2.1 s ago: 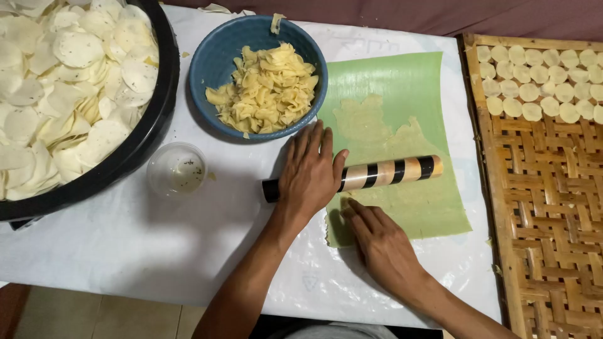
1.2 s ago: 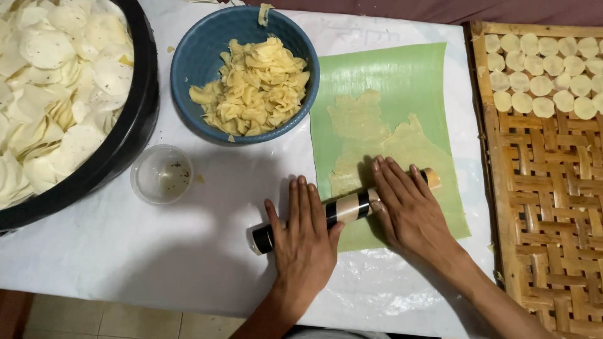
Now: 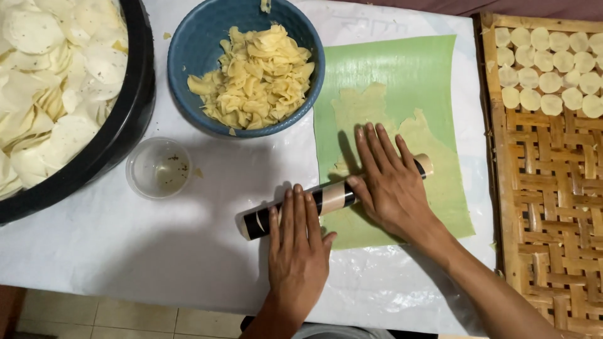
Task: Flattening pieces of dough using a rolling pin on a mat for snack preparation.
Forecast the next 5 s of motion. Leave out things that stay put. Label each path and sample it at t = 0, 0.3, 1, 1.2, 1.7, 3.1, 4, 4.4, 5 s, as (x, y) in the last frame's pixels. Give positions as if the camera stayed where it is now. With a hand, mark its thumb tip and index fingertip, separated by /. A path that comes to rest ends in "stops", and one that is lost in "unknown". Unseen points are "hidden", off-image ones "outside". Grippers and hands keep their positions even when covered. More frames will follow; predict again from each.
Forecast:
black-striped rolling pin: (336, 196) (338, 185) (308, 173) (309, 171) (329, 163) (333, 168) (327, 191) (341, 219) (336, 209)
green mat with flattened dough: (391, 141) (391, 141) (391, 141) (391, 141) (391, 141) (391, 141) (390, 147) (390, 158) (386, 155)
small lump of yellow dough: hidden hidden (272, 60) (282, 48) (326, 177) (323, 200) stops
left hand: (336, 232)/(309, 195) (331, 198)/(306, 161) (323, 167)/(297, 137) (324, 166)/(295, 137) (327, 157)/(300, 128) (327, 182)/(314, 149) (314, 209)/(309, 183) (324, 232)/(322, 209) (323, 221)/(318, 196)
right hand: (348, 178)/(358, 130) (341, 249)/(350, 182) (268, 53)/(259, 41) (281, 45)/(269, 26) (331, 180)/(324, 153) (322, 218)/(325, 213) (363, 254)/(362, 241) (360, 271)/(358, 257) (350, 212)/(350, 174)

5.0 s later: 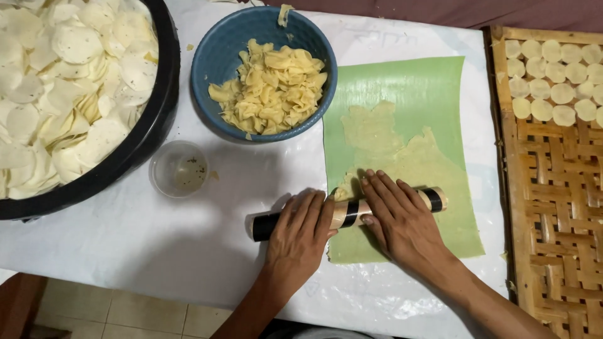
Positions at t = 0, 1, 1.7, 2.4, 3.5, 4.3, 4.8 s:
black-striped rolling pin: (349, 213) (346, 201) (348, 225) (352, 236) (356, 225) (355, 234) (359, 221)
green mat with flattened dough: (400, 160) (400, 160) (400, 160) (400, 160) (400, 160) (416, 194) (415, 188)
left hand: (335, 224)/(331, 199) (343, 193)/(314, 154) (332, 241)/(329, 213) (332, 237)/(338, 221) (349, 237)/(335, 196) (328, 242)/(333, 214) (331, 220)/(341, 200)
right hand: (362, 216)/(363, 179) (352, 178)/(357, 140) (395, 87)/(396, 55) (395, 176)/(396, 140) (372, 237)/(384, 195) (381, 286)/(360, 264) (384, 257)/(391, 211)

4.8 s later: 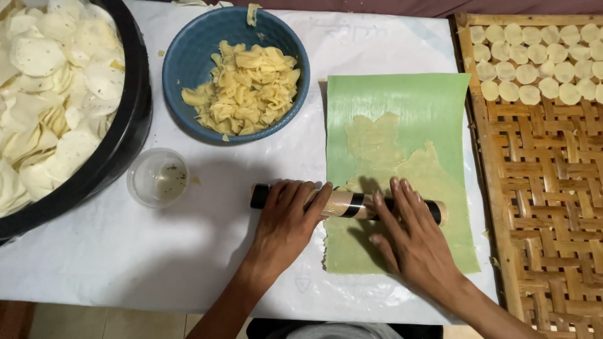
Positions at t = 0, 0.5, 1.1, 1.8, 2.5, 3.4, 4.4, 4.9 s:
black-striped rolling pin: (348, 204) (355, 193) (361, 182) (358, 175) (360, 239) (361, 218) (364, 230) (365, 225)
left hand: (320, 206)/(329, 184) (352, 204)/(336, 162) (340, 191)/(340, 162) (352, 160)/(343, 132) (327, 240)/(334, 219) (346, 214)/(344, 181) (351, 237)/(329, 200) (357, 236)/(333, 198)
right hand: (375, 238)/(378, 193) (360, 208)/(378, 159) (363, 194)/(377, 165) (363, 183)/(375, 147) (348, 102)/(341, 88) (371, 224)/(381, 182) (376, 235)/(384, 194) (373, 234)/(384, 192)

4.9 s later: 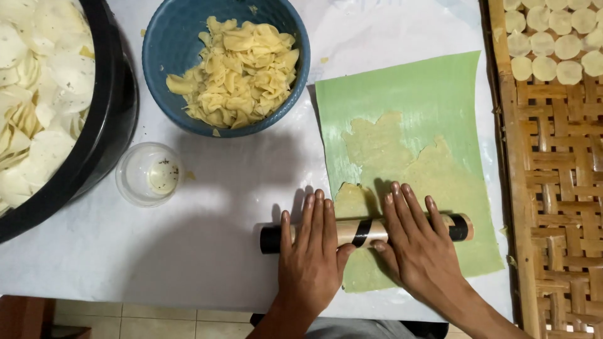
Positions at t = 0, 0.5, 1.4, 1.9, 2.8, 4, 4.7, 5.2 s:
black-striped rolling pin: (366, 233) (366, 221) (348, 173) (345, 182) (362, 189) (359, 210) (352, 238) (326, 290)
left hand: (356, 243)/(330, 203) (367, 213)/(332, 164) (334, 155)/(294, 130) (342, 177)/(302, 144) (357, 198)/(338, 168) (328, 206)/(352, 198) (335, 266)/(329, 226) (318, 262)/(308, 271)
right hand: (374, 241)/(387, 196) (369, 203)/(376, 153) (346, 137)/(346, 96) (346, 148)/(347, 107) (375, 155)/(414, 113) (385, 243)/(399, 198) (366, 288)/(383, 251) (409, 269)/(383, 227)

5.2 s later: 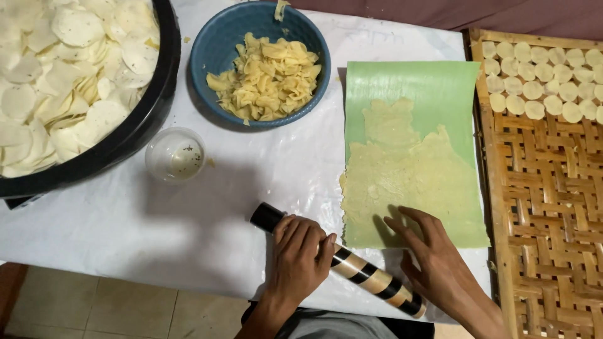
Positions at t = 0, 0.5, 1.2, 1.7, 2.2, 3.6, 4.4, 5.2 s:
black-striped rolling pin: (339, 260) (341, 261) (354, 245) (353, 247) (353, 248) (353, 249) (350, 262) (353, 258)
green mat with flattened dough: (413, 154) (402, 145) stops
small scrap of dough: (343, 180) (343, 180) (326, 155) (329, 159) (315, 146) (302, 171) (472, 152) (427, 120)
left hand: (333, 234)/(323, 245) (365, 237)/(340, 233) (352, 213)/(343, 230) (352, 215)/(341, 233) (352, 215)/(341, 231) (359, 218)/(342, 230) (346, 240)/(339, 230) (347, 233)/(342, 224)
right hand: (407, 257)/(385, 214) (373, 228)/(374, 206) (330, 159)/(320, 159) (329, 164)/(328, 161) (313, 151)/(317, 149) (298, 175)/(318, 178) (473, 153)/(469, 154) (421, 131)/(420, 125)

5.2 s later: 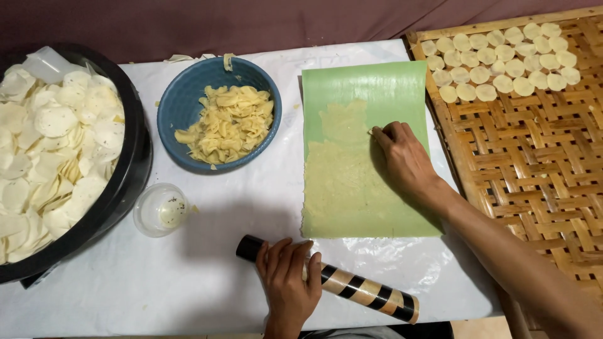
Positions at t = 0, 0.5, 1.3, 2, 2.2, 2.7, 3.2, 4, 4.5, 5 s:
black-striped rolling pin: (327, 279) (324, 281) (325, 282) (332, 308) (321, 290) (335, 290) (341, 224) (344, 179) stops
green mat with flattened dough: (368, 151) (368, 151) (368, 151) (358, 204) (357, 217) stops
small scrap of dough: (371, 133) (369, 129) (372, 132) (358, 193) (358, 193) (358, 201) (366, 196) hidden hidden hidden
left hand: (316, 255)/(313, 246) (312, 256)/(311, 250) (314, 258)/(311, 250) (326, 328)/(307, 292) (319, 310)/(300, 281) (329, 311)/(314, 286) (343, 241)/(335, 214) (362, 155)/(339, 125) (363, 159)/(336, 127) (310, 196)/(297, 183)
right hand: (375, 142)/(375, 135) (382, 132)/(378, 130) (379, 120)/(378, 115) (356, 135)/(351, 119) (364, 180)/(357, 173) (366, 208)/(357, 202) (395, 187)/(380, 183) (366, 140)/(374, 110) (362, 142)/(373, 111) (284, 147)/(278, 126)

